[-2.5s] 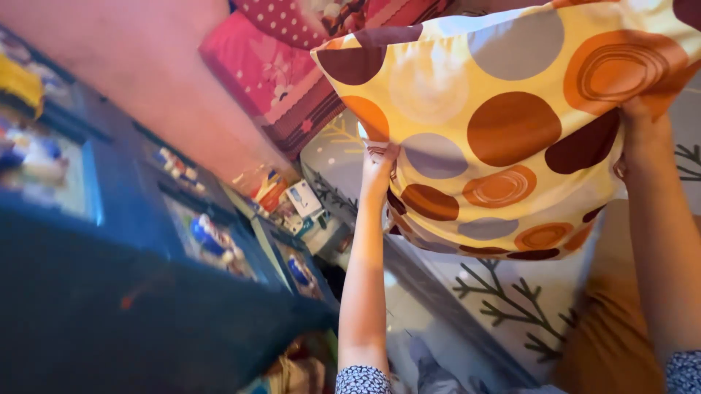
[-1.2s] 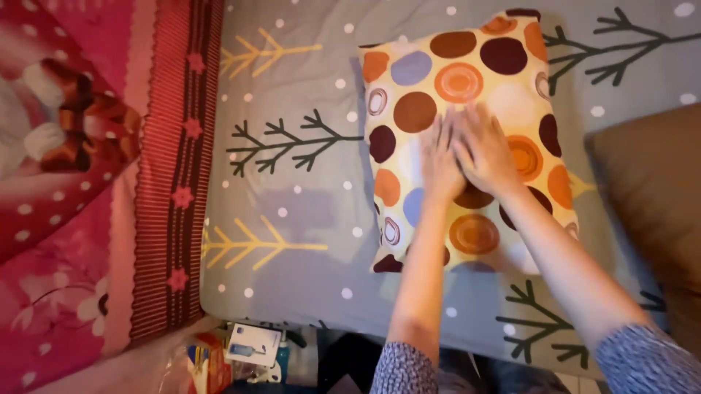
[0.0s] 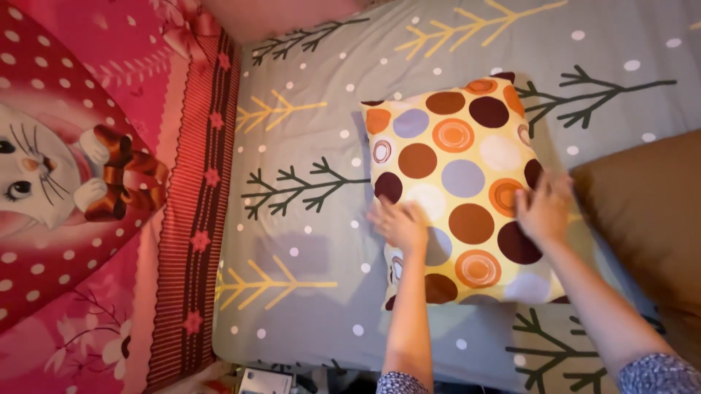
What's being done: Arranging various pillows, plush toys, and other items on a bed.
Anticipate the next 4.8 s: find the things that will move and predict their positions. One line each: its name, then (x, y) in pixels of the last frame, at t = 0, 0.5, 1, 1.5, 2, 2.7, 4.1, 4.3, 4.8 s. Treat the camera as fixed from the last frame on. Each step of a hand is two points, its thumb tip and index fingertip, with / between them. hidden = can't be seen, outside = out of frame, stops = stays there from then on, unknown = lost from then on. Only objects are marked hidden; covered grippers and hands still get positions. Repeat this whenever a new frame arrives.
yellow polka-dot pillow: (458, 188) (446, 190) (444, 193) (443, 195) (443, 204) (451, 208) (453, 205) (454, 206) (465, 223)
left hand: (416, 207)/(393, 200) (396, 197)/(369, 189) (423, 193)/(398, 182) (412, 171)/(386, 164) (408, 142)/(395, 136) (413, 134)/(401, 123) (427, 134)/(416, 120) (388, 136)/(366, 137) (383, 165)/(364, 165)
right hand: (515, 196)/(539, 181) (490, 174)/(515, 149) (477, 174)/(497, 149) (458, 160)/(474, 137) (455, 129)/(469, 108) (455, 124)/(461, 114) (443, 131)/(446, 117) (472, 119)/(492, 100) (512, 144)/(540, 131)

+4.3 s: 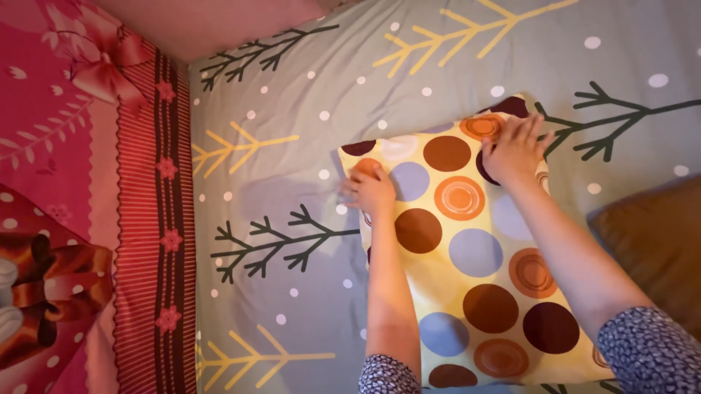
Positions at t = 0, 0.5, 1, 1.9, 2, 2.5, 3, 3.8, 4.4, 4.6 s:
yellow polka-dot pillow: (469, 246) (493, 286) (508, 348) outside outside (152, 291) (175, 206) (123, 239) (161, 208) (155, 214)
left hand: (379, 164)/(352, 165) (378, 202)/(353, 201) (406, 354)/(380, 345) (434, 360)/(402, 363) (418, 357)/(408, 356) (101, 253)/(79, 262) (200, 247)/(173, 261) (220, 237)/(196, 221) (248, 240)/(213, 235) (320, 225)/(280, 211)
right hand: (482, 139)/(505, 113) (538, 170)/(570, 152) (597, 314)/(624, 295) (572, 317)/(594, 308) (572, 319)/(586, 314) (317, 185)/(331, 159) (351, 215)/(362, 201) (282, 277)/(270, 240) (350, 283)/(347, 270) (432, 240)/(437, 220)

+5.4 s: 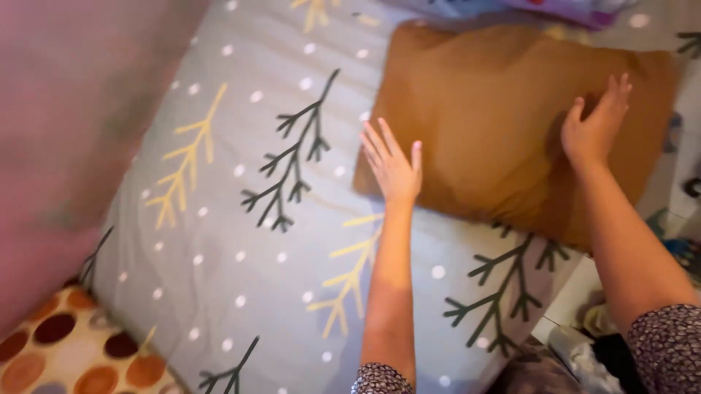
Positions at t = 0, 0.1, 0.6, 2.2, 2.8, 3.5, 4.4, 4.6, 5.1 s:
plain brown pillow: (515, 131) (504, 138) (515, 154) outside (138, 353) outside outside (124, 389) outside
left hand: (419, 143)/(378, 121) (427, 131)/(389, 109) (433, 128)/(382, 133) outside outside (170, 381)/(139, 385) (167, 388)/outside outside outside
right hand: (577, 100)/(612, 75) (594, 114)/(633, 92) (626, 158)/(673, 166) (113, 362)/(98, 359) (220, 319)/(225, 284) outside (208, 356)/(190, 333) (242, 309)/(240, 280) (282, 301)/(273, 280)

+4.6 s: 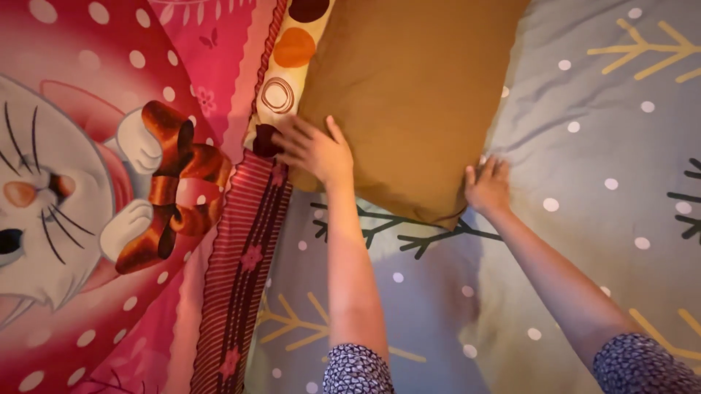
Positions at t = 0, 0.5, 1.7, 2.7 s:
plain brown pillow: (407, 93) (429, 75) outside outside
left hand: (333, 118)/(296, 110) (337, 126)/(304, 118) outside outside
right hand: (463, 167)/(493, 152) (493, 214)/(503, 190) outside outside

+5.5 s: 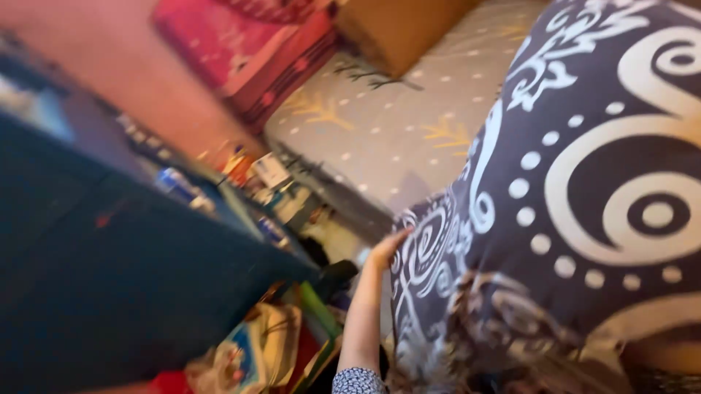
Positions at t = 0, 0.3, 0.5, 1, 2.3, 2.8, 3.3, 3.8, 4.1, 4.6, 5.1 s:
dark pillow with white swirls: (559, 192) (448, 92) (374, 63) (318, 49) (306, 27) (300, 7) outside outside (287, 7) (305, 29) (353, 46)
left hand: (410, 229)/(417, 240) (307, 148)/(293, 146) (264, 120)/(242, 125) (235, 88)/(221, 92) (302, 75)/(293, 60) (301, 70)/(296, 67) (289, 49)/(273, 57) (292, 57)/(288, 44) (317, 112)/(321, 98) (320, 139)/(323, 135) (392, 115)/(397, 107)

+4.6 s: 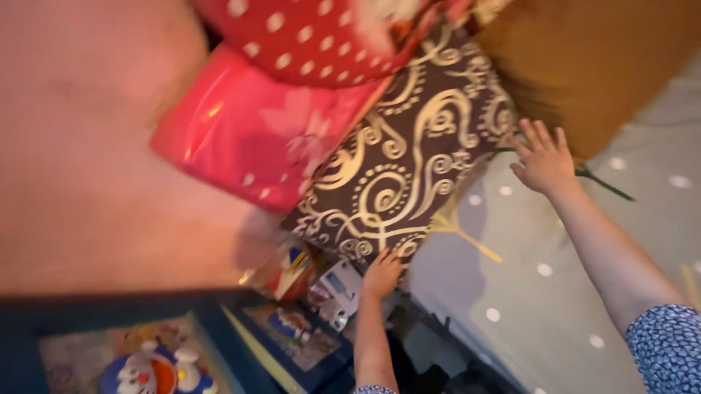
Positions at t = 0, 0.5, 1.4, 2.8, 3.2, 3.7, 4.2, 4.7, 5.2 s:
dark pillow with white swirls: (405, 153) (445, 180) stops
yellow duck plush: hidden hidden hidden hidden hidden hidden outside outside (597, 270)
left hand: (401, 275)/(404, 265) (554, 292)/(563, 275) outside unknown
right hand: (508, 168)/(504, 135) outside outside unknown

